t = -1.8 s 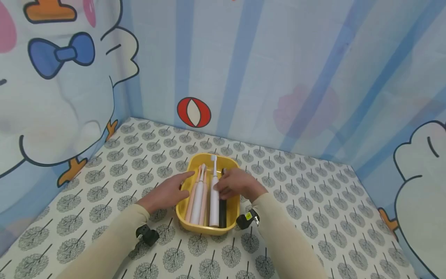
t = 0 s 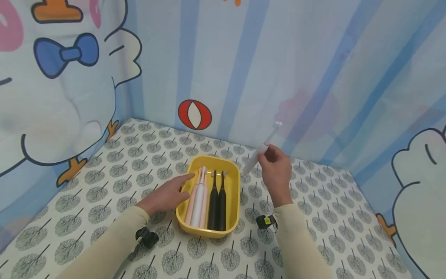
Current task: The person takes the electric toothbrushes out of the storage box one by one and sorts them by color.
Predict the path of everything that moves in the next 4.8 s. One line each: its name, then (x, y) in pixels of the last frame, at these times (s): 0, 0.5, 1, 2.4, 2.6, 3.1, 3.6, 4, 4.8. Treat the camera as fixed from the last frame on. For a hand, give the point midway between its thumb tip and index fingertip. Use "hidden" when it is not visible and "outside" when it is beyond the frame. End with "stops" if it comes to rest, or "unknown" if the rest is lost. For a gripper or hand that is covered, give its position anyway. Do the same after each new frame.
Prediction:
white electric toothbrush: (259, 154) (258, 161) (255, 165) stops
right hand: (257, 148) (257, 155) (255, 160) (256, 161) (258, 160) (256, 156) (234, 160) (221, 170) (212, 180)

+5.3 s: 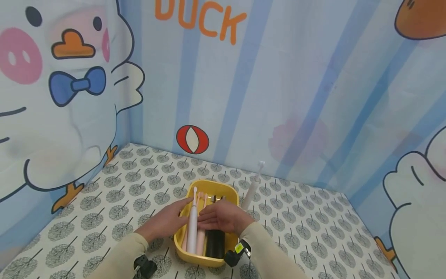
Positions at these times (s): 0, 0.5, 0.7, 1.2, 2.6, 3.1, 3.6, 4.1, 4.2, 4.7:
white electric toothbrush: (193, 220) (192, 219) (192, 219) (194, 219) (226, 196) (244, 192) (259, 193) (254, 201) (253, 202) (251, 206)
right hand: (201, 206) (196, 210) (194, 210) (196, 210) (228, 184) (243, 184) (257, 187) (253, 195) (251, 196) (249, 200)

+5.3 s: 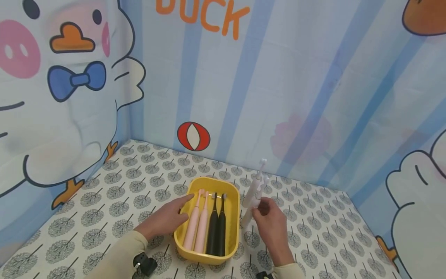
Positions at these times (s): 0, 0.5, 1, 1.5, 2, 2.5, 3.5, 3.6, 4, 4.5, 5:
black electric toothbrush: (221, 224) (221, 224) (221, 224) (221, 224) (221, 224) (218, 225) (215, 221) (215, 222) (215, 220) stops
right hand: (253, 198) (261, 198) (241, 192) (227, 188) (227, 190) (225, 194) (216, 206) (216, 207) (213, 210) (210, 209) (213, 203)

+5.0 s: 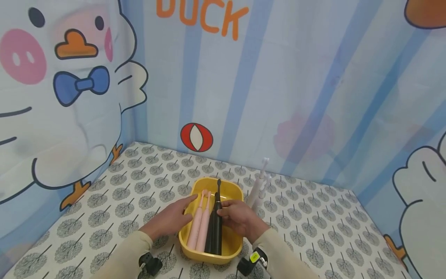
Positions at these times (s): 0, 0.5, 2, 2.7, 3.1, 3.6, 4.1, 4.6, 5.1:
black electric toothbrush: (217, 216) (218, 212) (288, 197) (295, 191) (293, 192) stops
right hand: (216, 203) (221, 193) (287, 184) (293, 182) (289, 183) (288, 185) (289, 185) (300, 186) (300, 182)

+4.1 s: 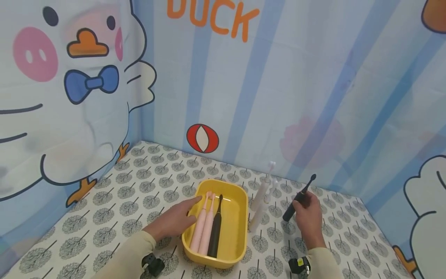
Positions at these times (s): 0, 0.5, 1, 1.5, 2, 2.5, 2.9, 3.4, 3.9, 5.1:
right hand: (295, 190) (307, 192) (307, 188) (270, 188) (239, 193) (231, 199) (226, 200) (222, 204) (216, 211) (218, 202)

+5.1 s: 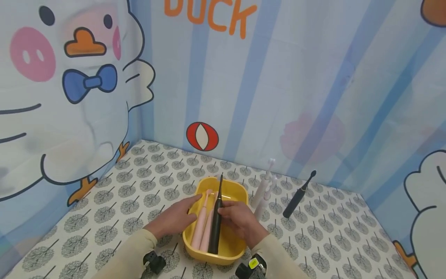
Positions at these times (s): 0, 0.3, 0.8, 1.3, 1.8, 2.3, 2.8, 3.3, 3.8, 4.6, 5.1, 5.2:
black electric toothbrush: (217, 215) (221, 210) (225, 208) (243, 204) (281, 209) (311, 208) (305, 209) (301, 212) (300, 213) (302, 209) stops
right hand: (218, 200) (223, 194) (229, 191) (245, 191) (281, 198) (309, 199) (302, 199) (298, 201) (300, 203) (311, 204) (283, 194) (272, 193)

